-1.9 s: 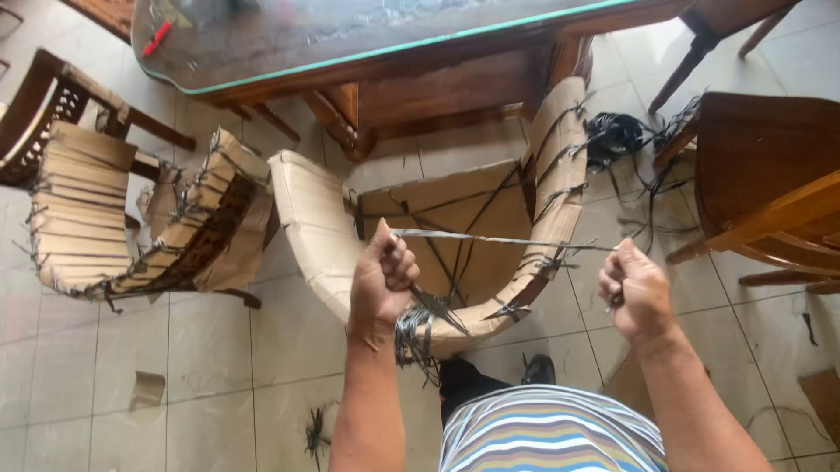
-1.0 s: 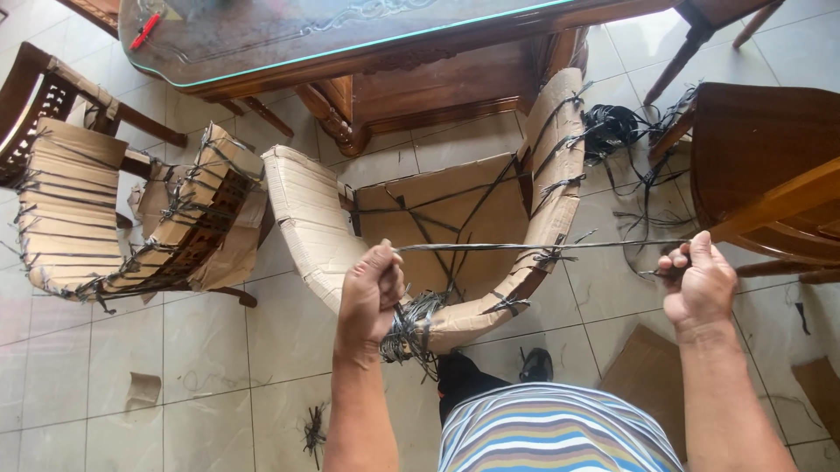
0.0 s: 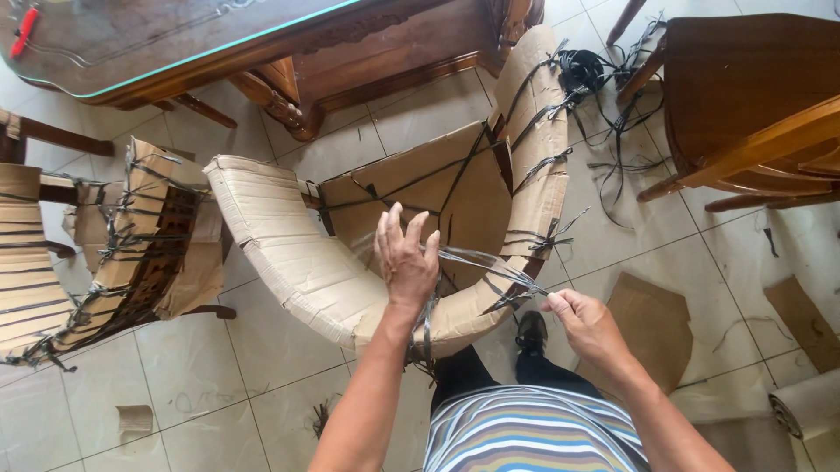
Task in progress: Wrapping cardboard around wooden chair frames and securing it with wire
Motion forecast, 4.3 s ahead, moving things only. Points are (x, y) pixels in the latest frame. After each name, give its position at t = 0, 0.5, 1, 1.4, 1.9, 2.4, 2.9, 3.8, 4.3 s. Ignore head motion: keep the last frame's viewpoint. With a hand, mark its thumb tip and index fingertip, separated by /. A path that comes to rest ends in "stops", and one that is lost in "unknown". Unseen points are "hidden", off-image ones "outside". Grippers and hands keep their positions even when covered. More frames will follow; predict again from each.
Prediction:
black plastic tying strand: (492, 265) (513, 277) (496, 293) (482, 307) (493, 274) (487, 284) (487, 289) (506, 269) (514, 276)
left hand: (435, 231)/(427, 216) (509, 275)/(504, 261) (493, 304)/(492, 268) (473, 238)/(464, 273) (462, 268)/(460, 277) (443, 266)/(444, 276) (463, 269)/(467, 280) (463, 253)/(467, 246) (513, 288)/(512, 291)
right hand: (550, 300)/(540, 311) (536, 305)/(531, 312) (511, 302)/(505, 308) (523, 297)/(509, 307) (515, 280)/(520, 266) (487, 290)/(482, 295) (485, 290)/(484, 288) (504, 289)/(504, 303) (523, 288)/(521, 305)

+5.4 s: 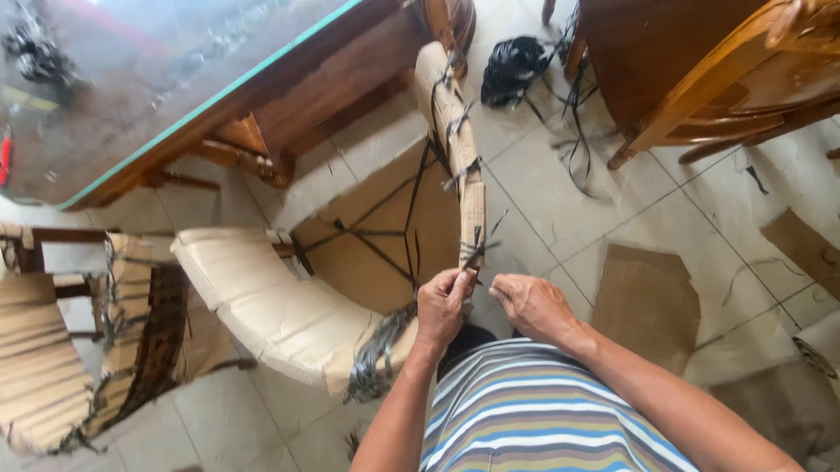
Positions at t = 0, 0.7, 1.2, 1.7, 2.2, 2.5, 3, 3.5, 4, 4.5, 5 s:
black plastic tying strand: (475, 281) (485, 280) (492, 282) (500, 285) (484, 274) (487, 274) (482, 271) (478, 276) (469, 270) (480, 272) (473, 269)
left hand: (469, 272)/(475, 280) (489, 291)/(486, 300) (494, 284)/(494, 290) (496, 282)/(494, 293) (490, 280)/(494, 287) (486, 274)/(482, 290) (480, 266)/(477, 282) (474, 273)/(476, 281) (402, 239)/(409, 259) (483, 286)/(479, 273) (389, 246)/(392, 267)
right hand: (495, 290)/(504, 301) (491, 283)/(492, 273) (508, 285)/(514, 290) (518, 289)/(524, 299) (497, 290)/(495, 264) (492, 288)/(501, 283) (489, 289)/(495, 288) (485, 287)/(490, 282) (486, 276)/(487, 274) stops

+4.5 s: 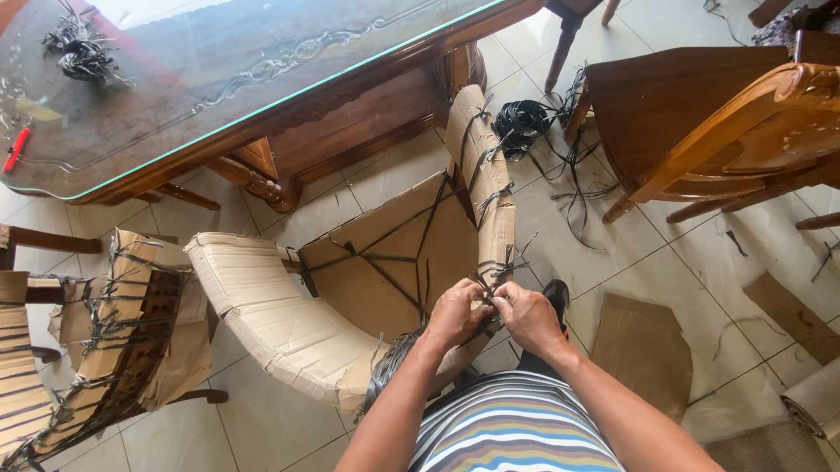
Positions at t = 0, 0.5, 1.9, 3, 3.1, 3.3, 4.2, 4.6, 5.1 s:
black plastic tying strand: (487, 299) (479, 297) (482, 299) (482, 299) (485, 297) (492, 299) (506, 302) (502, 303) (503, 312)
left hand: (489, 313)/(485, 300) (397, 271)/(396, 292) (466, 307)/(474, 281) (464, 291)/(469, 280) (476, 304)/(481, 287) (497, 308)/(491, 301) (500, 312)/(502, 319) (500, 308)/(497, 311) (497, 317)/(496, 314)
right hand: (496, 302)/(495, 301) (499, 301)/(498, 302) (497, 305)/(496, 303) (497, 304)/(496, 302) (497, 304)/(496, 302) (497, 306)/(497, 300) (517, 307)/(518, 300) (512, 314)/(508, 306) (513, 315)/(504, 318)

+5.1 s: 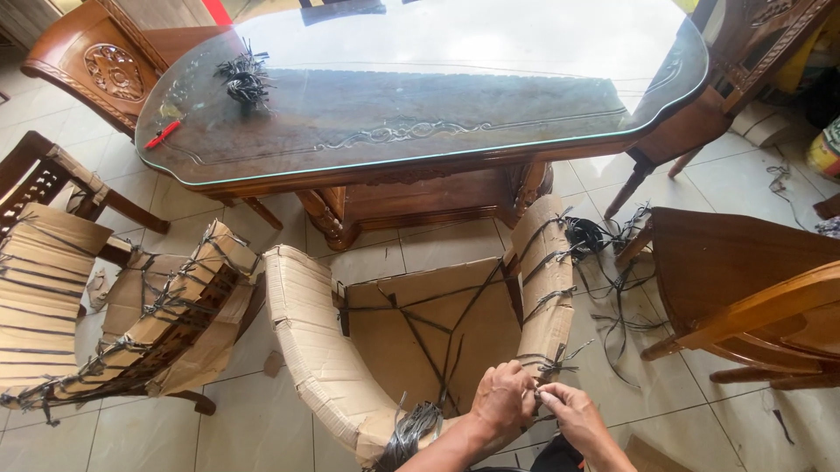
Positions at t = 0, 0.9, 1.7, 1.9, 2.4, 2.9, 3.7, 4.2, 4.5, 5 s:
black plastic tying strand: (535, 389) (537, 390) (528, 382) (534, 386) (550, 385) (534, 369) (524, 365) (531, 371) stops
left hand: (530, 392)/(529, 389) (533, 398)/(526, 407) (507, 379)/(506, 385) (505, 376)/(500, 386) (535, 384)/(538, 378) (528, 384)/(530, 379) (532, 377)/(534, 374) (526, 369)/(523, 361) (526, 383)/(523, 359) (529, 386)/(526, 365)
right hand: (544, 396)/(534, 397) (543, 397)/(537, 405) (552, 394)/(552, 401) (561, 400)/(560, 409) (580, 391)/(578, 407) (547, 365)/(536, 358) (533, 379)/(529, 368) (534, 380)/(536, 386) (537, 380)/(540, 380) (539, 380)/(535, 375)

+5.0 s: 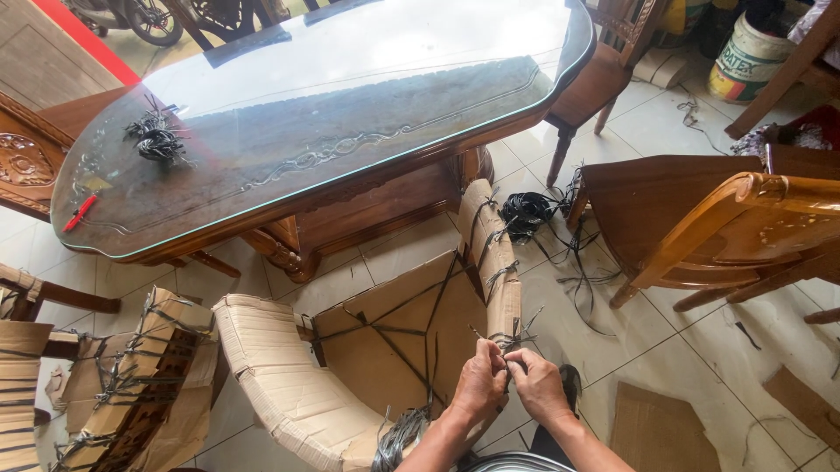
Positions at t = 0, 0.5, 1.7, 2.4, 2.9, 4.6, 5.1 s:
black plastic tying strand: (503, 357) (505, 359) (503, 369) (502, 369) (500, 368) (468, 380) (468, 380)
left hand: (504, 374)/(497, 355) (504, 375)/(499, 358) (500, 382)/(499, 375) (498, 388)/(496, 379) (499, 375)/(496, 379) (479, 454)/(474, 416) (480, 435)/(476, 417)
right hand: (512, 366)/(508, 361) (513, 367)/(508, 366) (511, 374)/(504, 379) (511, 373)/(506, 378) (509, 371)/(507, 379) (546, 440)/(548, 437) unknown

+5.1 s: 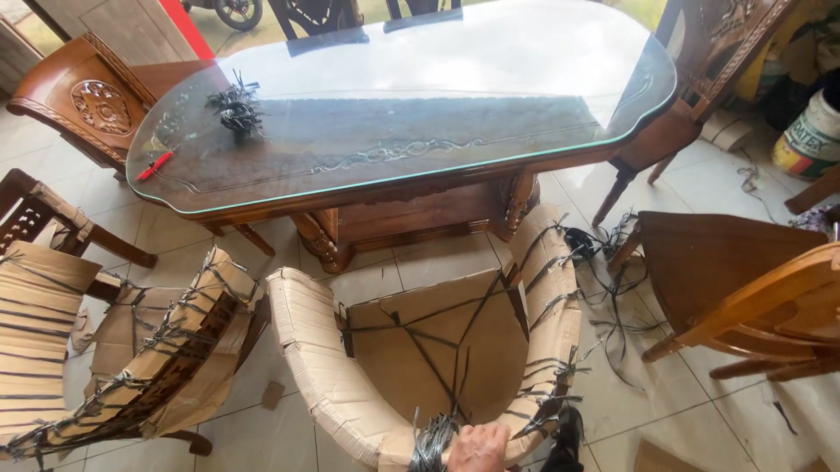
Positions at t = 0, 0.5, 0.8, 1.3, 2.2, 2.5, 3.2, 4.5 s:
black plastic tying strand: hidden hidden hidden hidden (447, 400) (435, 372) (443, 376) (436, 363)
left hand: (502, 454)/(501, 435) (513, 458)/(505, 432) (519, 452)/(516, 421) (415, 471)/outside (456, 416)/(459, 419) (417, 399)/(423, 402) (430, 421)/(405, 415) (430, 377)/(434, 379)

